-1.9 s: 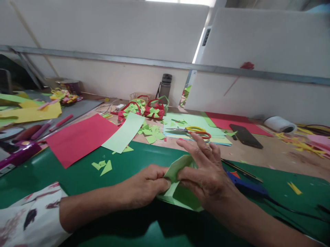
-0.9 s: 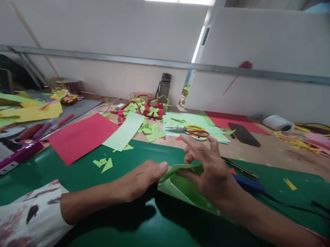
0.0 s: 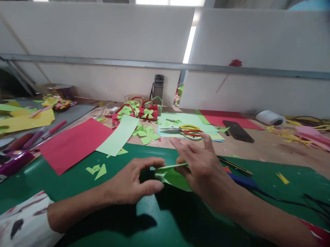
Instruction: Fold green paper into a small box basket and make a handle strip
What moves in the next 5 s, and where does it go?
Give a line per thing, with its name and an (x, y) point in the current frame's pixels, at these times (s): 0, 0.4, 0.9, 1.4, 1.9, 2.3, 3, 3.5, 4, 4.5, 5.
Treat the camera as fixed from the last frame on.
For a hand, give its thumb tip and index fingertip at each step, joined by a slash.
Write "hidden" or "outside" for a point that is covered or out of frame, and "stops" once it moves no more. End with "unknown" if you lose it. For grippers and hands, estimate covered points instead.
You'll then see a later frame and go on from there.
folded green paper basket: (174, 177) (169, 178) (171, 166) (172, 174) (169, 179) (168, 184) (167, 183) (166, 179) (170, 174) (173, 175) (174, 177)
left hand: (163, 183)/(168, 168) (162, 167)/(163, 170) (163, 169)/(161, 169) (165, 175)/(165, 174) (165, 175)/(165, 170) (165, 179)/(168, 171) (166, 179)/(168, 169) (165, 173)/(167, 164) (163, 172)/(170, 166) (163, 169)/(172, 169) (169, 167)/(173, 167)
right hand: (181, 158)/(169, 139) (172, 154)/(155, 136) (179, 164)/(167, 148) (178, 169)/(180, 172) (176, 175)/(168, 163) (175, 177)/(161, 155) (172, 176)/(160, 153) (168, 172)/(164, 146) (180, 176)/(164, 144) (182, 171)/(164, 153) (175, 170)/(167, 146)

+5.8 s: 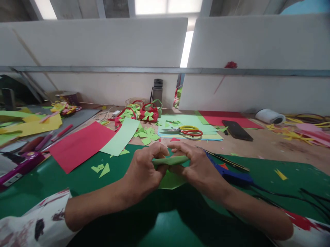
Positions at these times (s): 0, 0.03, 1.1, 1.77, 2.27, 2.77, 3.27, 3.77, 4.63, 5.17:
folded green paper basket: (170, 172) (170, 172) (171, 173) (177, 161) (173, 166) (167, 159) (163, 164) (161, 167) (166, 177) (163, 179)
left hand: (164, 162)/(167, 162) (165, 162)/(167, 162) (166, 166)/(171, 158) (169, 155)/(171, 153) (167, 173)/(170, 165) (160, 163)/(161, 160) (160, 165)/(159, 165) (160, 165)/(160, 165) (153, 175)/(160, 169) (149, 170)/(156, 174)
right hand: (172, 165)/(164, 149) (172, 165)/(164, 149) (178, 166)/(166, 147) (181, 159)/(175, 139) (174, 162)/(169, 146) unknown

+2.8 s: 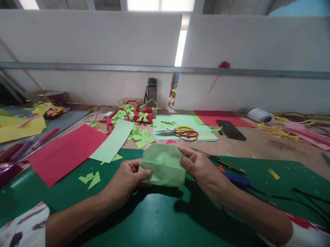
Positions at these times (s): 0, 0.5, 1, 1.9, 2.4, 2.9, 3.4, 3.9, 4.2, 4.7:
folded green paper basket: (163, 165) (158, 172) (157, 175) (162, 185) (159, 187) (161, 187) (162, 183) (168, 186) (166, 185) (162, 191)
left hand: (156, 170)/(157, 167) (156, 173)/(155, 172) (156, 173)/(155, 172) (148, 184)/(155, 176) (144, 177)/(151, 181) (160, 217)/(158, 193) (161, 202)/(165, 192) (164, 205)/(171, 193) (165, 207)/(171, 195) (161, 208)/(166, 195)

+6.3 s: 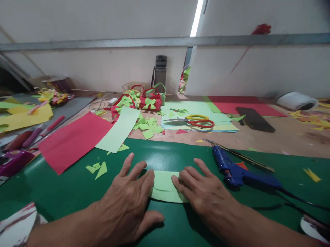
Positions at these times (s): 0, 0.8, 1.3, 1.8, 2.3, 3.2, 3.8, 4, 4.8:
folded green paper basket: (164, 186) (176, 188) (175, 188) (173, 186) (173, 185) (159, 186) (159, 186) (158, 186) (157, 184)
left hand: (165, 216)/(158, 177) (177, 223)/(172, 193) (177, 223)/(171, 188) (175, 220)/(172, 187) (173, 218)/(173, 186) (152, 157)/(149, 162) (161, 171)/(142, 174) (160, 171)/(142, 174) (147, 168)/(132, 172)
right hand: (182, 187)/(175, 183) (181, 171)/(182, 177) (168, 176)/(180, 180) (180, 175)/(191, 181) (190, 177)/(202, 186) (163, 231)/(163, 186) (165, 226)/(164, 186) (163, 228)/(163, 185) (166, 220)/(161, 186)

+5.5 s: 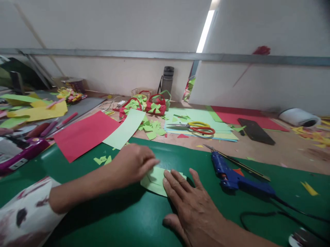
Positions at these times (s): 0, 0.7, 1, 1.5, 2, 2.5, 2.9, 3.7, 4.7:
folded green paper basket: (158, 182) (167, 184) (166, 183) (163, 181) (165, 182) (167, 181) (166, 182) (165, 182) (164, 185)
left hand: (157, 163)/(152, 167) (170, 219)/(163, 183) (168, 207)/(159, 188) (173, 234)/(166, 188) (167, 214)/(159, 190) (167, 215)/(168, 181) (165, 207)/(167, 180) (163, 214)/(156, 177) (141, 153)/(144, 152)
right hand: (168, 212)/(162, 182) (166, 220)/(171, 185) (169, 216)/(174, 184) (168, 216)/(166, 189) (171, 215)/(171, 184) (173, 196)/(170, 181) (168, 205)/(165, 180) (180, 198)/(177, 179) (182, 185)/(176, 177)

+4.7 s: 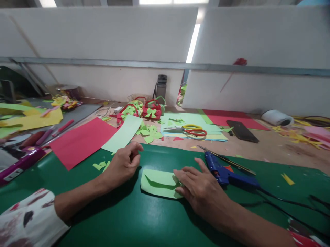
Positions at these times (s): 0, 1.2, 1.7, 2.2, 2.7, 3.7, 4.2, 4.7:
folded green paper basket: (162, 184) (160, 183) (164, 176) (165, 176) (166, 175) (167, 174) (171, 162) (172, 142)
left hand: (140, 155)/(142, 154) (143, 146)/(143, 141) (153, 165)/(155, 166) (152, 166)/(150, 168) (158, 156)/(156, 151) (163, 166)/(161, 157) (147, 143)/(147, 139) (138, 138)/(136, 131)
right hand: (179, 182)/(173, 176) (173, 184)/(169, 180) (176, 168)/(176, 177) (173, 168)/(177, 174) (175, 163)/(178, 171) (175, 160)/(177, 166) (179, 153)/(175, 148) (181, 146)/(185, 132)

